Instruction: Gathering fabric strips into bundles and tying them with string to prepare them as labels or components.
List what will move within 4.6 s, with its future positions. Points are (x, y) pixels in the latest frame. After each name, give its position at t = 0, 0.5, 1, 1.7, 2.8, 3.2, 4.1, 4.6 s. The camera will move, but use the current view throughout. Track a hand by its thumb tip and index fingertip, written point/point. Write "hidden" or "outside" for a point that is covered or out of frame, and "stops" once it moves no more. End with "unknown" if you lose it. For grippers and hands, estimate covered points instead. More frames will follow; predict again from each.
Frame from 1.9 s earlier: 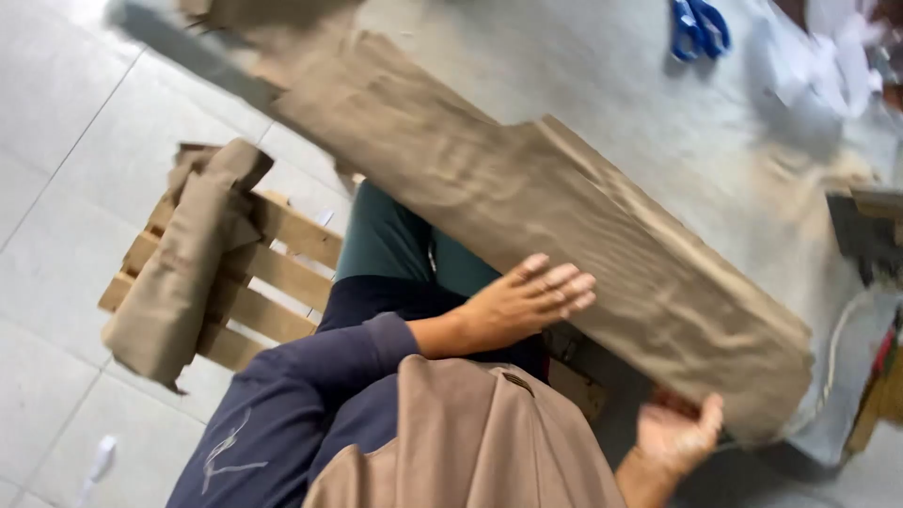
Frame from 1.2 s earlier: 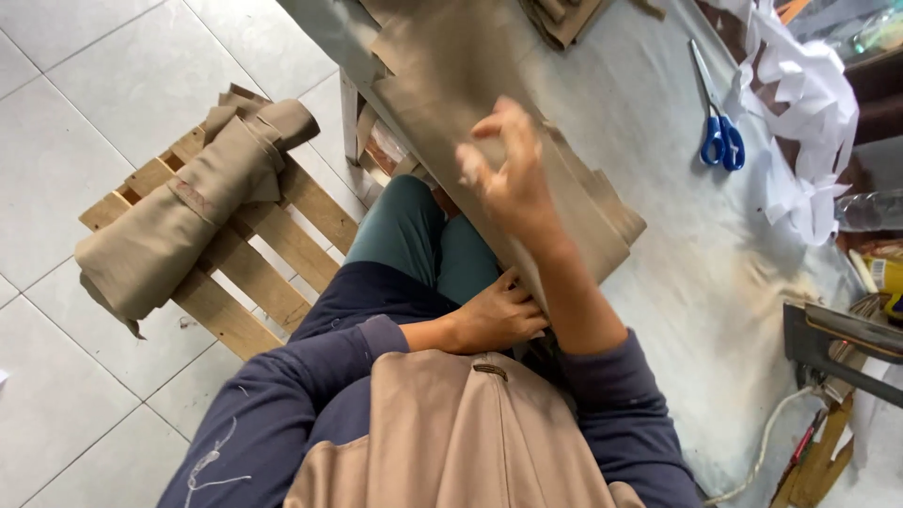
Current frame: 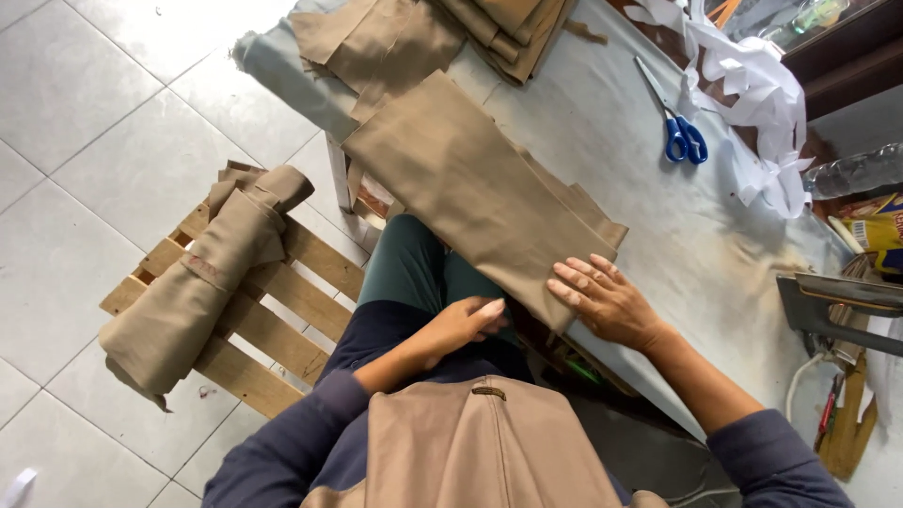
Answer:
large tan fabric panel: (480, 193) (594, 211) outside outside outside outside (608, 86) (559, 138)
bundle of folded tan fabric panels: (508, 31) (508, 31) (508, 31) (508, 31) (508, 31) outside (603, 76) (619, 110)
thin tan fabric tie strip: (584, 31) (584, 31) (584, 31) (584, 31) (578, 25) (576, 3) (643, 149) (641, 179)
left hand: (503, 302)/(502, 305) (484, 310)/(505, 309) (400, 248)/(417, 242) outside outside outside (551, 75)/(553, 83) (517, 67)/(518, 74)
right hand: (569, 301)/(547, 283) (737, 177)/(704, 151) outside outside (596, 22)/(584, 25) (586, 1)/(590, 0) (669, 143)/(663, 148) (655, 180)/(652, 182)

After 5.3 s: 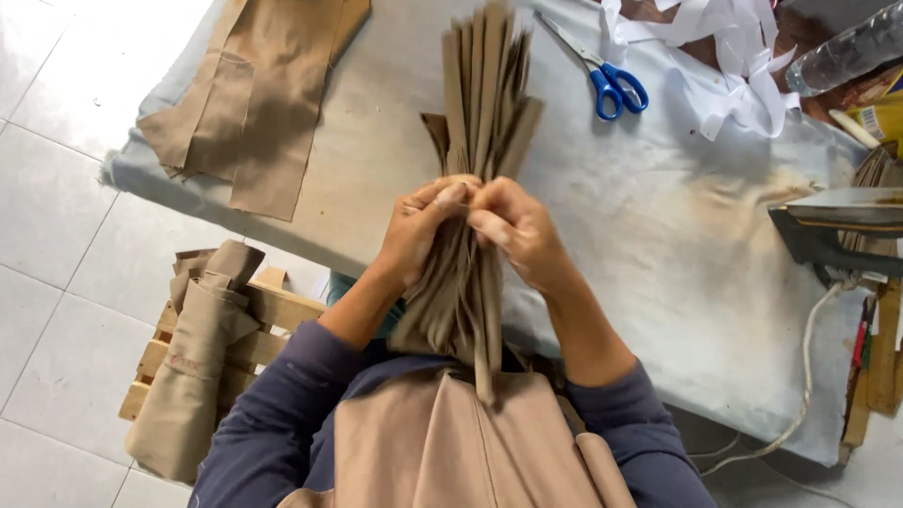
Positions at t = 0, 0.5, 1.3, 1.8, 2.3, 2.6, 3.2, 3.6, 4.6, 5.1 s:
thin tan fabric tie strip: (470, 202) (471, 206) (472, 212) (471, 231) (474, 228) (474, 211) (480, 225) (482, 209) (476, 228) (482, 230)
left hand: (464, 186)/(479, 193) (499, 224)/(506, 185) (458, 195)/(467, 191) (469, 216)/(476, 207) (486, 250)/(484, 242) (481, 216)/(481, 226) (477, 216)/(488, 205) (481, 216)/(484, 207) (478, 224)/(468, 216) (479, 229)/(474, 225)
right hand: (478, 214)/(478, 219) (461, 215)/(462, 205) (484, 220)/(480, 212) (475, 241)/(458, 233) (470, 223)/(455, 211) (477, 214)/(484, 199) (481, 234)/(476, 232) (477, 220)/(487, 210) (483, 227)/(484, 220) (498, 230)/(512, 225)

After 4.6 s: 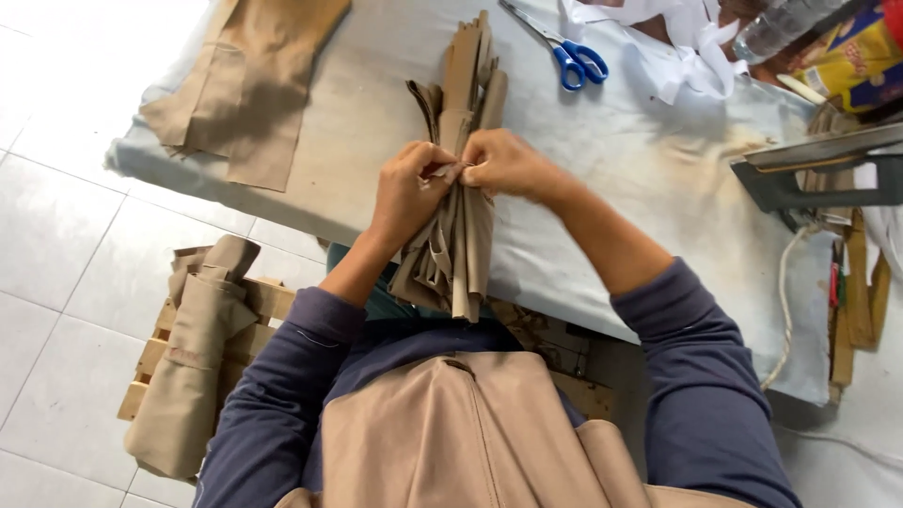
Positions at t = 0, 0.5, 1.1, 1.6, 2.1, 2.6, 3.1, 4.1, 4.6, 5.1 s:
bundle of folded tan fabric panels: (456, 169) (459, 172) (460, 174) (461, 174) (471, 170) (474, 176) stops
thin tan fabric tie strip: (457, 169) (463, 172) (464, 173) (466, 170) (469, 171) (478, 166) (472, 169) (470, 180) (475, 179) (480, 177)
left hand: (459, 170)/(450, 160) (460, 174)/(456, 168) (457, 171)/(448, 168) (457, 171)/(441, 177) (452, 177)/(445, 180) (472, 155)/(469, 173) (462, 170)/(454, 148) (468, 195)/(459, 149) (482, 185)/(475, 181) (478, 190)/(465, 185)
right hand: (465, 177)/(466, 172) (479, 178)/(491, 174) (484, 173)/(485, 178) (490, 166)/(505, 179) (497, 166)/(507, 165) (491, 170)/(489, 177) (489, 171)/(484, 165) (474, 172)/(467, 172) (482, 173)/(477, 183) (486, 174)/(482, 175)

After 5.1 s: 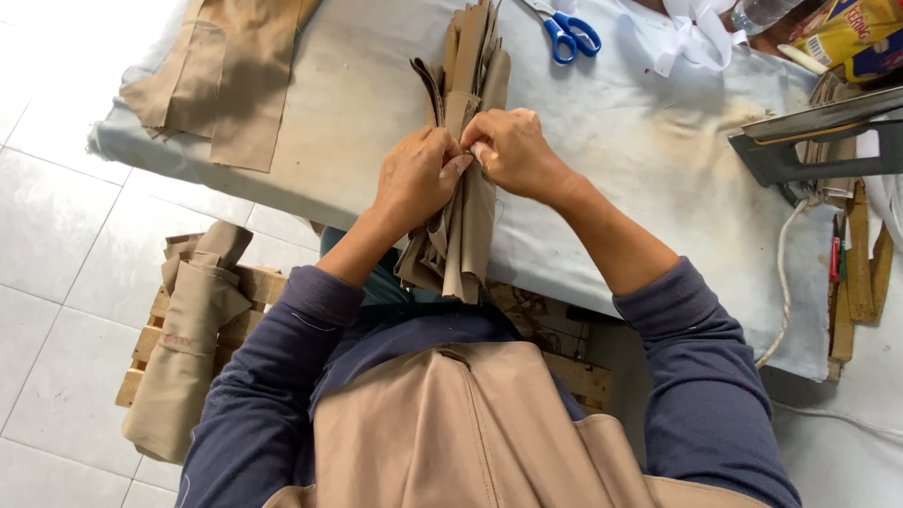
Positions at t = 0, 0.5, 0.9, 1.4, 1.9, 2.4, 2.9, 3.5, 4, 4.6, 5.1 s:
bundle of folded tan fabric panels: (459, 152) (459, 154) (477, 159) (422, 194) (226, 351) (268, 384) (257, 346) (217, 366) (285, 296) stops
thin tan fabric tie strip: (466, 151) (462, 153) (473, 160) (412, 204) (194, 392) (239, 415) hidden hidden hidden hidden hidden
long notched tan fabric piece: (258, 78) (258, 78) (258, 78) (258, 78) (258, 78) (258, 78) (258, 78) (258, 78) (258, 78) (266, 31) (268, 19)
left hand: (463, 164)/(450, 160) (459, 168)/(449, 168) (446, 181)/(430, 158) (390, 250)/(388, 253) (202, 429)/(196, 358) (246, 437)/(230, 378) (274, 387)/(231, 349) (252, 344)/(210, 328) (193, 111)/(156, 98) (235, 118)/(197, 99) (215, 113)/(195, 91)
right hand: (472, 148)/(466, 148) (475, 138)/(470, 137) (486, 163)/(488, 134) (410, 176)/(397, 183) (228, 367)/(220, 357) (264, 387)/(275, 382) (322, 346)/(324, 341) (390, 287)/(375, 279) (455, 153)/(443, 152) (456, 157)/(445, 155) (458, 159)/(449, 160)

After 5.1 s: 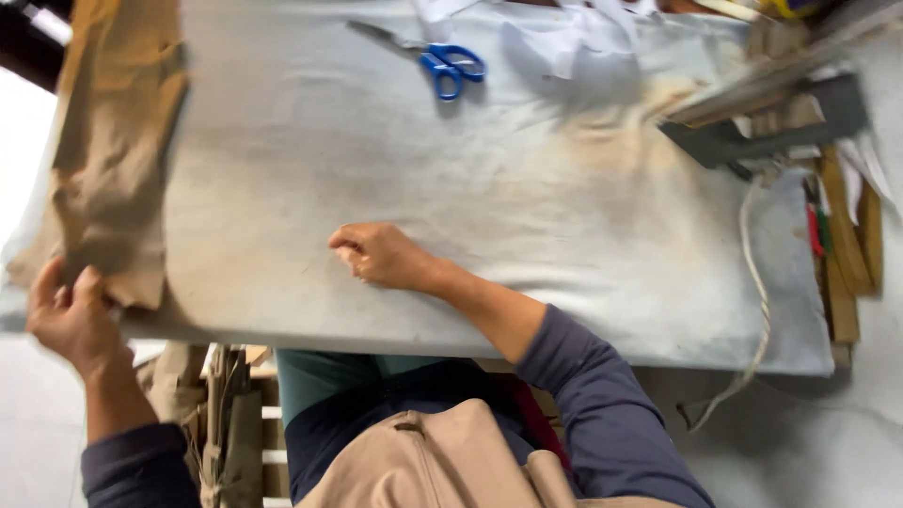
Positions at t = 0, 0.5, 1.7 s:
long notched tan fabric piece: (124, 155) (190, 199) (278, 212)
left hand: (91, 270)/(64, 256) (160, 275)/(159, 281) (390, 347)/(394, 334)
right hand: (343, 251)/(335, 254) (332, 265)/(328, 281) (554, 296)/(561, 283)

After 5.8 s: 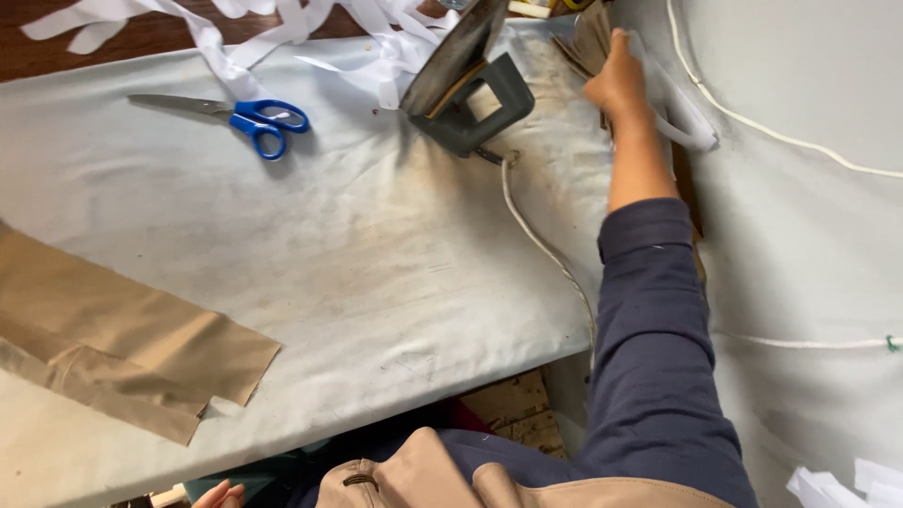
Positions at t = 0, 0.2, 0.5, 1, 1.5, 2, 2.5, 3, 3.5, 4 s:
stack of narrow folded tan strips: (590, 49) (629, 99) (619, 255) (368, 309) (348, 334) (347, 336) (394, 374) (358, 410) (336, 444) (326, 442)
single tan strip with white backing: hidden hidden hidden hidden hidden hidden (569, 281) (377, 388) (357, 412) (346, 397)
right hand: (598, 82)/(617, 31) (631, 104)/(634, 67) (617, 282)/(607, 211) (366, 378)/(383, 287) (571, 207)/(570, 198) (626, 126)/(631, 126) (590, 317)/(591, 316) (414, 466)/(410, 469) (352, 428)/(351, 408) (361, 400)/(360, 396)

